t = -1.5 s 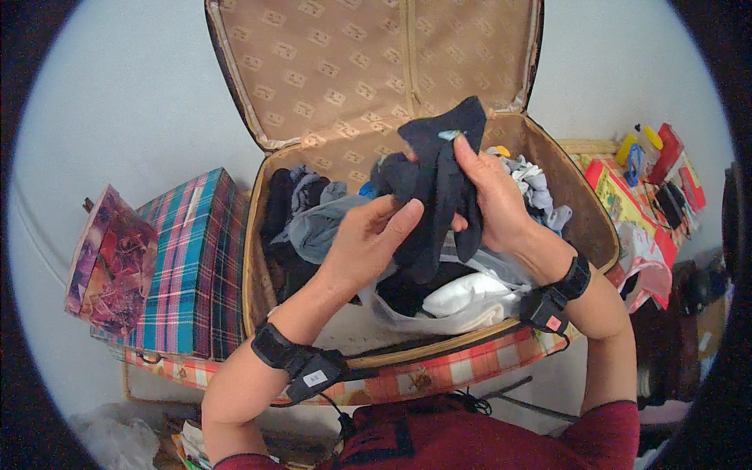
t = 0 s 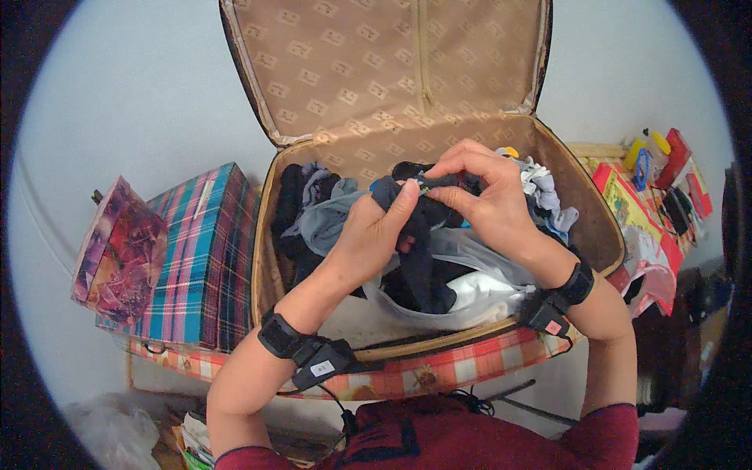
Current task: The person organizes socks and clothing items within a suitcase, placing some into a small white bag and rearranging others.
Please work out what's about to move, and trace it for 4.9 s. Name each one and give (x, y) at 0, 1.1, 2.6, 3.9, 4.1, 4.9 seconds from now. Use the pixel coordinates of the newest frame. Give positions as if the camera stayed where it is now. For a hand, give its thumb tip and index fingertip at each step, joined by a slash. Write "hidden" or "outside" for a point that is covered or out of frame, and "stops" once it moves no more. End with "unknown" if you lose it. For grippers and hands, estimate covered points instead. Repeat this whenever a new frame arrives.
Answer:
dark charcoal pair of socks: (419, 217) (394, 222) (464, 160) (506, 196) stops
blue-grey pair of socks: (325, 222) (325, 222) (325, 222) (390, 178) (387, 168) (402, 185)
left hand: (414, 184)/(422, 206) (386, 234)/(366, 204) (338, 159)/(334, 154) (367, 160)/(390, 168) (387, 179)/(384, 148) (391, 153)/(410, 137)
right hand: (432, 196)/(431, 180) (412, 238)/(404, 197) (479, 155)/(481, 151) (421, 183)/(400, 168) (432, 180)/(411, 151) (420, 189)/(406, 153)

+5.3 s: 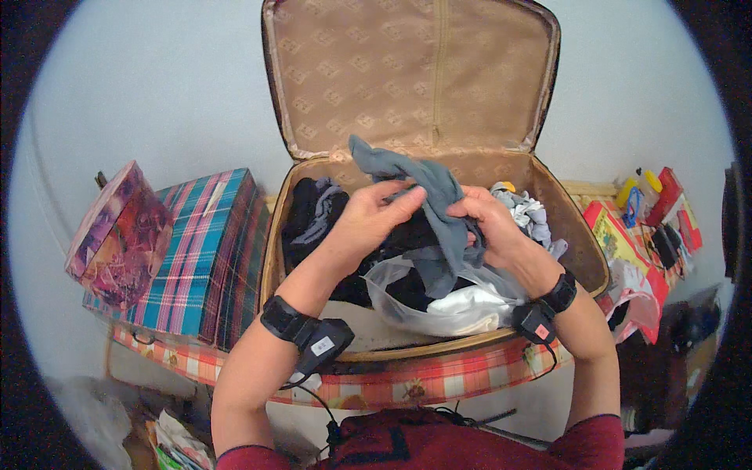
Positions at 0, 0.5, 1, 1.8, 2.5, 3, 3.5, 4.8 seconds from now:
blue-grey pair of socks: (432, 197) (388, 206) (400, 223) (384, 239) (383, 224) (376, 256) (451, 209) (519, 203)
left hand: (421, 193)/(427, 192) (386, 207)/(380, 177) (416, 237)/(418, 211) (368, 189)/(374, 185) (403, 240)/(385, 215) (402, 218)/(368, 219) (426, 220)/(400, 210) (400, 343)/(430, 257)
right hand: (450, 207)/(434, 208) (417, 230)/(419, 222) (439, 232)/(435, 217) (419, 223)/(426, 214) (416, 245)/(414, 207) (422, 222)/(400, 213) (470, 174)/(466, 172) (488, 322)/(486, 307)

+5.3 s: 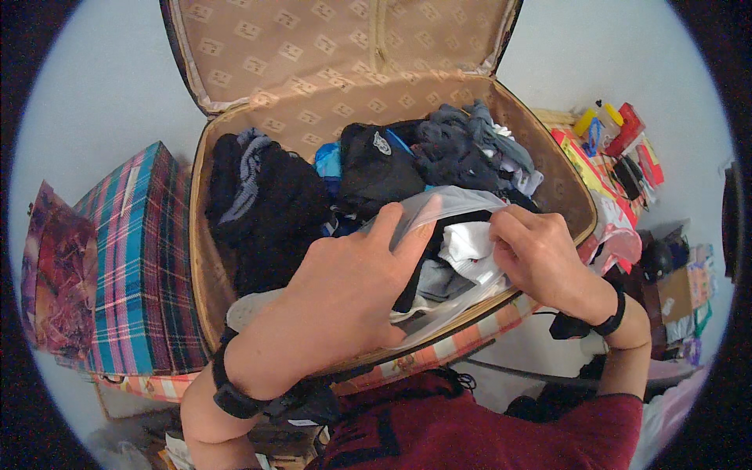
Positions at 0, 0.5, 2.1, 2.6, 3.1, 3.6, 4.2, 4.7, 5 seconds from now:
translucent white bag: (444, 253) (451, 241) (472, 215) (479, 223) (480, 226) (478, 224) (465, 244) (472, 250) (468, 253)
white socks: (470, 248) (488, 227) (498, 220) (481, 243) (490, 279) stops
black pair of socks: (429, 249) (429, 249) (429, 249) (429, 249) (437, 230) (440, 237) (505, 201) (513, 172) (508, 169)
loose black sock: hidden hidden hidden hidden hidden hidden (460, 208) (473, 200) (477, 201)
left hand: (391, 326)/(425, 205) (393, 281)/(436, 198) (421, 292)/(455, 206) (414, 303)/(431, 185) (401, 282)/(409, 172) (385, 275)/(405, 178) (404, 274)/(409, 181) (410, 274)/(411, 193) (426, 260)/(406, 179)
right hand: (503, 252)/(507, 239) (523, 228)/(521, 217) (506, 251)/(491, 228) (495, 258)/(489, 237) (440, 233)/(416, 193) (452, 232)/(435, 205) (492, 218)/(471, 188) (503, 162)/(480, 160) (502, 165)/(477, 160)

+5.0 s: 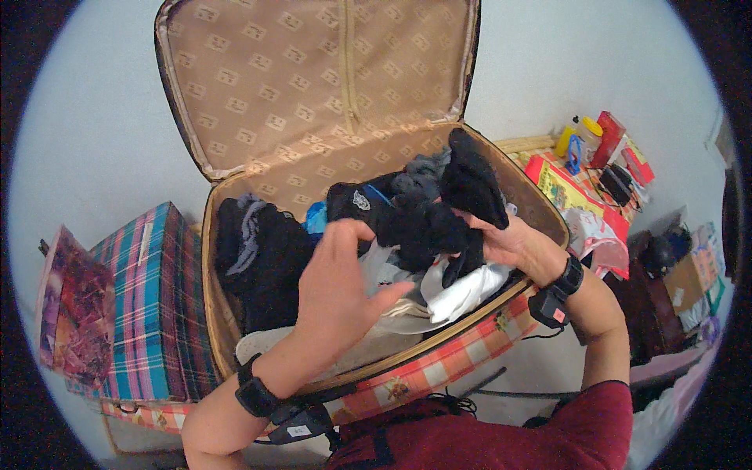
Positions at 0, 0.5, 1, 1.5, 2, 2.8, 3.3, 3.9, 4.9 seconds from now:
black pair of socks: (447, 214) (407, 222) (339, 214) (371, 196) (376, 191) (361, 210) (364, 218) (364, 223) (353, 181)
loose black sock: (423, 244) (380, 275) (377, 293) (392, 308) stops
left hand: (396, 297)/(371, 232) (379, 255)/(372, 219) (308, 208)/(314, 198) (354, 234)/(341, 206) (315, 204)/(316, 213) (358, 230)/(342, 188) (359, 231)/(335, 209) (373, 232)/(345, 190) (301, 195)/(315, 194)
right hand: (455, 207)/(435, 206) (416, 218)/(407, 215) (430, 299)/(406, 256) (396, 191)/(391, 183) (411, 178)/(401, 167) (383, 211)/(377, 189) (382, 230)/(381, 200) (380, 221)/(389, 202) (425, 149)/(410, 141)

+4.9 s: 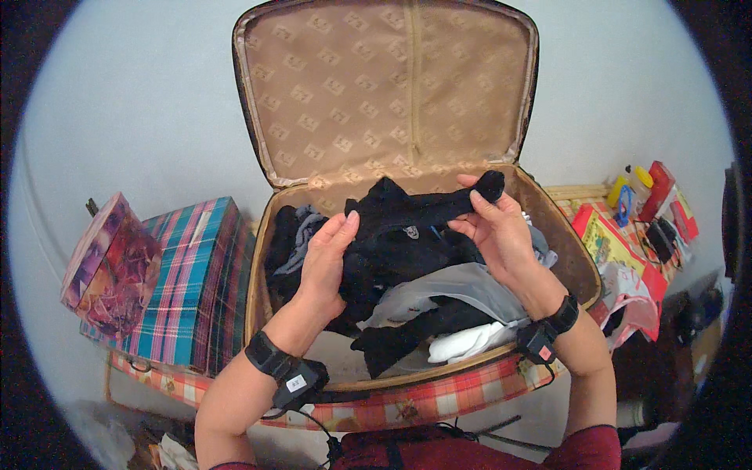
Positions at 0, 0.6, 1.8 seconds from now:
black pair of socks: (405, 211) (404, 210) (406, 228)
left hand: (357, 216)/(370, 217) (341, 215)/(350, 221) (332, 211)/(341, 219)
right hand: (474, 191)/(462, 181) (489, 182)/(485, 184) (512, 176)/(507, 179)

